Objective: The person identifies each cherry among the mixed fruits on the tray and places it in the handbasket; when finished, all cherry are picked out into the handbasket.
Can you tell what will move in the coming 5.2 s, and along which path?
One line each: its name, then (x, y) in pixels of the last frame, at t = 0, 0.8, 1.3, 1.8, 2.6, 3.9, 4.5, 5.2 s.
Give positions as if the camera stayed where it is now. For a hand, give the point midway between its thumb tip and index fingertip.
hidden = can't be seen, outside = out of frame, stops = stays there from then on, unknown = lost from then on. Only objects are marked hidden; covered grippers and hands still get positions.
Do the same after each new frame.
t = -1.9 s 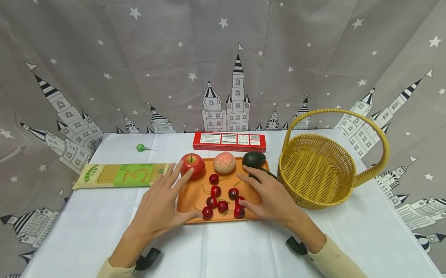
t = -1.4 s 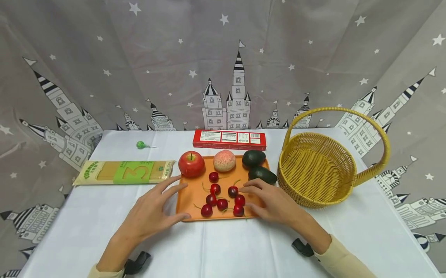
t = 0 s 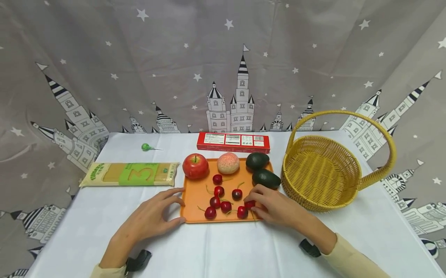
red cherry: (249, 205) (264, 186) (285, 173) (298, 167) (303, 162) (301, 165) stops
right hand: (241, 207) (255, 190) (275, 176) (289, 170) (295, 163) (292, 165) (290, 164) (275, 171)

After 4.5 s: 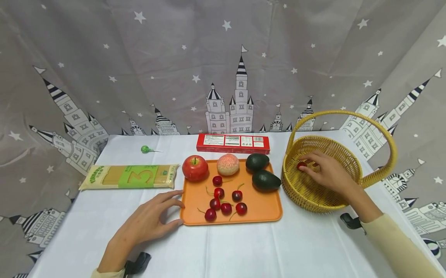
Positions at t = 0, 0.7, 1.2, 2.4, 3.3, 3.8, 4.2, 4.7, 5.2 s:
red cherry: (241, 208) (241, 208) (241, 208) (241, 209) (245, 216) (251, 205) (261, 194) (274, 185) (288, 176)
right hand: (290, 165) (275, 172) (257, 185) (234, 214) (237, 218) (243, 210) (253, 200) (265, 188) (280, 178)

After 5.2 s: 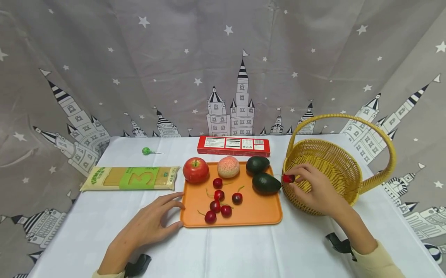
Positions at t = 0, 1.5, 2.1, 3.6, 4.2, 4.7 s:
red cherry: (289, 178) (311, 164) (308, 163) stops
right hand: (280, 181) (303, 166) (300, 163) (296, 159) (273, 164) (249, 174)

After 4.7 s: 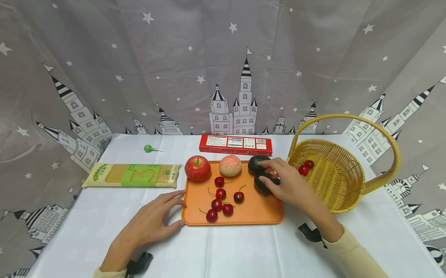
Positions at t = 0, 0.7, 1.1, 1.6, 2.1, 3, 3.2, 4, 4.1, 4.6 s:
dark red cherry: (238, 197) (238, 197) (238, 198) (240, 201) (245, 198) (278, 180) (287, 176) (302, 175) stops
right hand: (251, 173) (234, 193) (230, 202) (231, 206) (234, 201) (266, 182) (275, 179) (292, 177) stops

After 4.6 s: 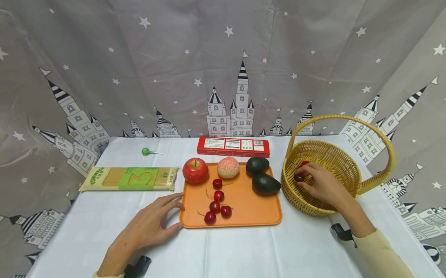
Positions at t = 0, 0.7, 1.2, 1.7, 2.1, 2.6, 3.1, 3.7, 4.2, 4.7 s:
right hand: (288, 180) (287, 185) (286, 183) (278, 177) (259, 184) (236, 195) (226, 203) (215, 213) (216, 216) (219, 215)

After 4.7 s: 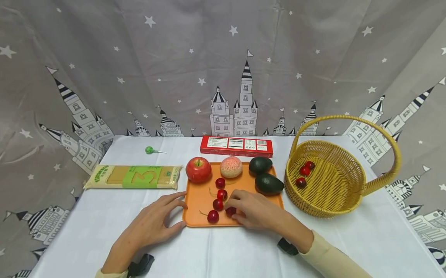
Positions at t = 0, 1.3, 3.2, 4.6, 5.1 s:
red cherry: (231, 211) (250, 201) (262, 204) (268, 203) (285, 191)
red cherry: (218, 205) (233, 205) (248, 203) (244, 203) (244, 203)
right hand: (221, 214) (241, 206) (253, 209) (259, 208) (274, 195)

